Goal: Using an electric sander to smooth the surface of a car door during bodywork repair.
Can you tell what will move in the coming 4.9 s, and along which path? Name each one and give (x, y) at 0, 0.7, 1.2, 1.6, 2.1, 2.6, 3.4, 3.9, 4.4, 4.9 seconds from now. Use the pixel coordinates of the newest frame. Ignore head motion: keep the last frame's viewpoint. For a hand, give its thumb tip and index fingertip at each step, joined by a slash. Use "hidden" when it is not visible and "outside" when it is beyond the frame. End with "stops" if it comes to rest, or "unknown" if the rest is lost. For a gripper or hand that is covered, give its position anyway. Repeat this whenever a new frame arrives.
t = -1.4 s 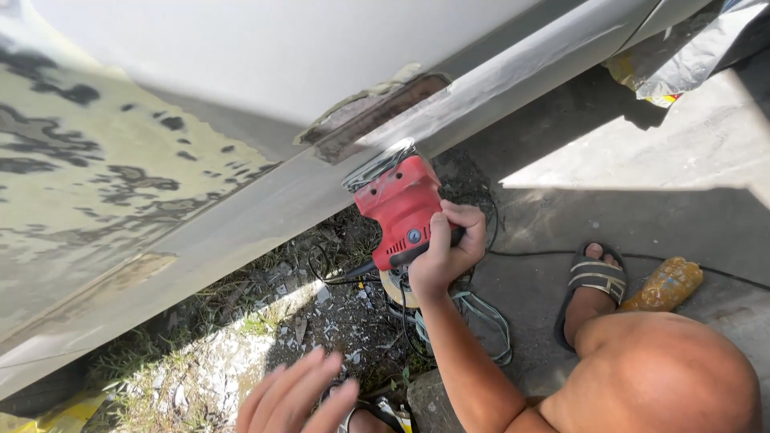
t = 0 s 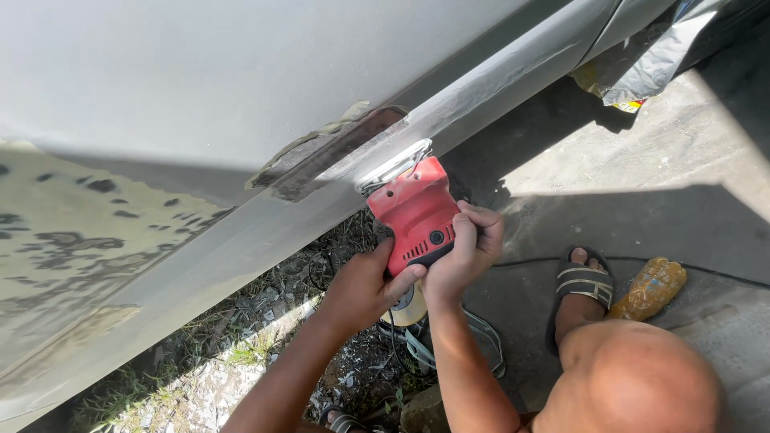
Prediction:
red electric sander: (411, 209) (408, 237) (375, 245) (361, 258) (406, 241) (412, 242) (400, 271) (426, 271) (443, 277) (380, 284)
left hand: (419, 269)/(397, 254) (417, 298)/(394, 286) (367, 295)/(365, 306) (366, 287)/(353, 322) (417, 271)/(399, 290) (422, 275)/(404, 292) (417, 292)/(424, 283) (415, 260)/(456, 231) (447, 276)/(490, 268) (378, 273)/(412, 271)
right hand: (462, 214)/(465, 219) (449, 247)/(453, 251) (411, 257)/(416, 262) (385, 276)/(400, 279) (446, 246)/(449, 242) (454, 246)/(455, 250) (471, 315)/(443, 288) (447, 331)/(456, 310) (435, 328)/(473, 311) (368, 343)/(392, 331)

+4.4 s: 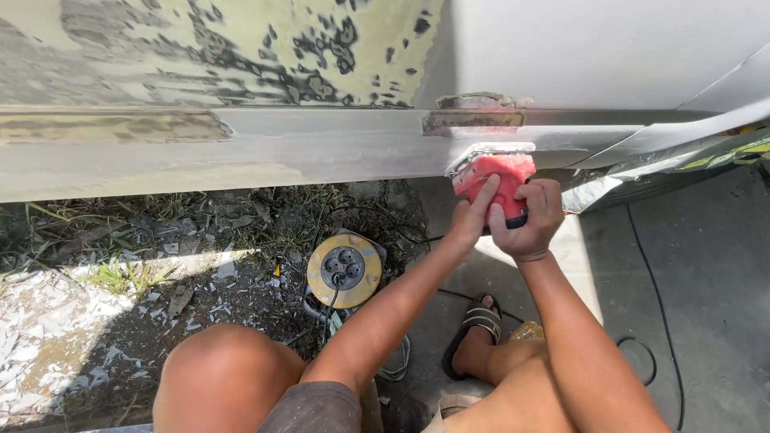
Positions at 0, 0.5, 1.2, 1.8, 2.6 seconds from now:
red electric sander: (494, 183) (435, 184) (496, 176) (450, 169) (474, 172)
left hand: (506, 177)/(499, 205) (435, 177)/(433, 201) (507, 173)/(499, 190) (465, 149)/(445, 176) (492, 161)/(473, 183)
right hand: (491, 203)/(515, 200) (428, 209)/(446, 208) (577, 176)/(537, 193) (517, 168)/(488, 193) (542, 175)/(515, 194)

